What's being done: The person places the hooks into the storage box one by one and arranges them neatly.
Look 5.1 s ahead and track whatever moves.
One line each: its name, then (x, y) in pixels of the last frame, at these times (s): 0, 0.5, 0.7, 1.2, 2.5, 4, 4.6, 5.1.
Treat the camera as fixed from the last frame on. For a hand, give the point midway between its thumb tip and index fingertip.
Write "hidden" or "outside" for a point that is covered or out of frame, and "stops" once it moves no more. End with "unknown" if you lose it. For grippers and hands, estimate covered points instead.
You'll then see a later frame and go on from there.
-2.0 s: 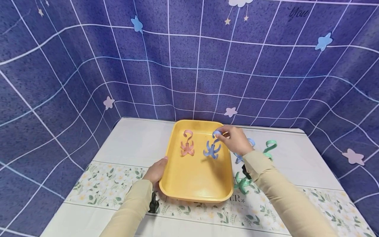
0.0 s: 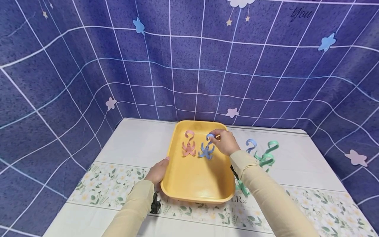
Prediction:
right hand: (205, 137) (207, 137) (207, 137) (213, 134) (213, 129) (232, 131) (241, 136) (242, 146)

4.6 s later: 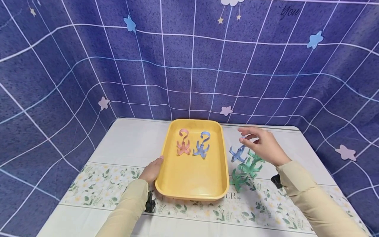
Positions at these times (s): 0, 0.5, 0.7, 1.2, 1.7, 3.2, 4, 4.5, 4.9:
green plastic claw hook: (239, 178) (239, 178) (239, 178) (239, 178) (239, 178) (239, 177) (239, 174) (239, 170) (238, 164)
right hand: (235, 134) (236, 144) (237, 145) (237, 157) (237, 163) (239, 166) (239, 161) (240, 157) (239, 150)

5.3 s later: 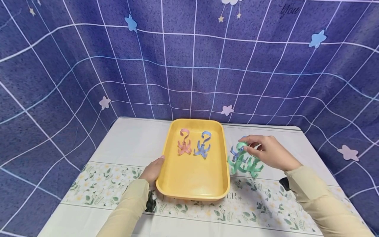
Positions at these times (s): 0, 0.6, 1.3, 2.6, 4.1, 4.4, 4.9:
green plastic claw hook: (237, 161) (228, 155) (217, 151) (192, 155) (182, 157) stops
right hand: (237, 146) (228, 139) (215, 136) (188, 141) (176, 146) stops

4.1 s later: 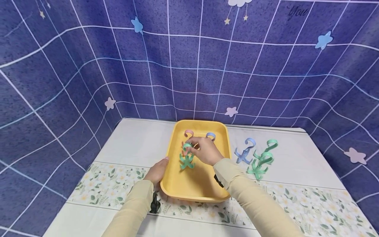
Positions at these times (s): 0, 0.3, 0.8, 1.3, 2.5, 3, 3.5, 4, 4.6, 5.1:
right hand: (181, 147) (181, 147) (180, 147) (180, 147) (180, 146) (180, 148) (179, 148) (182, 147) (186, 146) (189, 146)

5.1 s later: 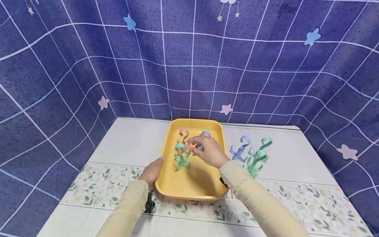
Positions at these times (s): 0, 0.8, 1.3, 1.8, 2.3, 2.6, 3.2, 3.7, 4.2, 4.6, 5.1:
right hand: (184, 145) (193, 144) (204, 141) (215, 139) (225, 138) (232, 137) (245, 137) (255, 142) (259, 150) (258, 151) (257, 153)

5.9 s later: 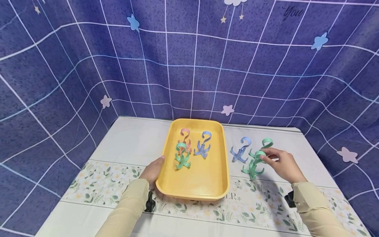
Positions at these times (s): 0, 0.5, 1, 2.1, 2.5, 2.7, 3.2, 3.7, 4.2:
green plastic claw hook: (254, 166) (253, 165) (253, 162) (243, 156) (239, 156) (237, 155) (229, 155) (224, 155) (221, 156)
right hand: (256, 154) (255, 153) (254, 148) (244, 142) (240, 140) (237, 140) (230, 140) (225, 141) (220, 142)

